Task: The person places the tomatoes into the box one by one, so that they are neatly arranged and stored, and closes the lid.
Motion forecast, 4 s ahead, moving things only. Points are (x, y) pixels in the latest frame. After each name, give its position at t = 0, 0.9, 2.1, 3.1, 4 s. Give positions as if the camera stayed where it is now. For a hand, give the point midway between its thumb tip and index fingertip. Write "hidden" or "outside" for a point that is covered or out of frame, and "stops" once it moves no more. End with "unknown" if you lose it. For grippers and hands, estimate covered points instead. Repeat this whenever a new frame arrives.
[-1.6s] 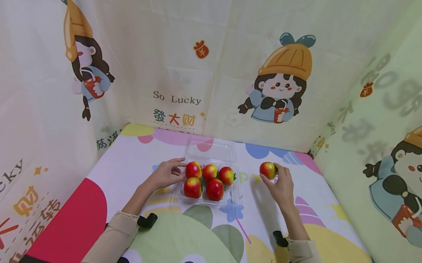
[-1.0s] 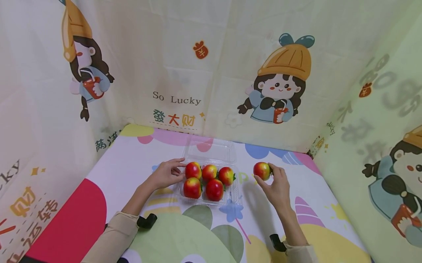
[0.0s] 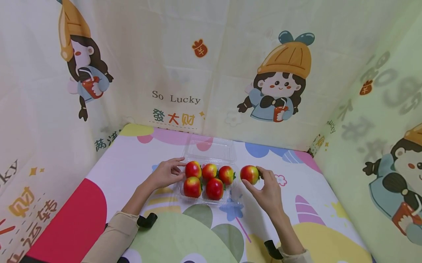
red and yellow tomato: (249, 175) (237, 181) (229, 190) stops
left hand: (184, 172) (184, 172) (184, 172) (184, 170) (184, 152)
right hand: (250, 177) (236, 184) (228, 193) (229, 186) (237, 159)

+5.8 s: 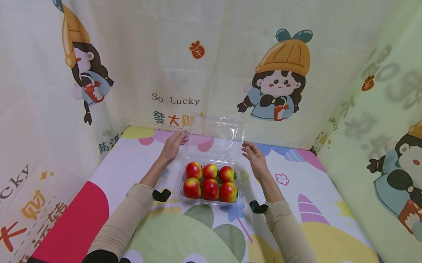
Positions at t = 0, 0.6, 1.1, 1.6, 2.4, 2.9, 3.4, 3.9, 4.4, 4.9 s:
clear plastic box with hinged lid: (211, 166) (211, 168) (211, 173) (212, 177) (210, 180) stops
left hand: (184, 132) (182, 136) (180, 151) (177, 161) (176, 182) (175, 197) (176, 202) stops
right hand: (245, 145) (250, 146) (251, 158) (250, 169) (244, 186) (241, 202) (240, 208) stops

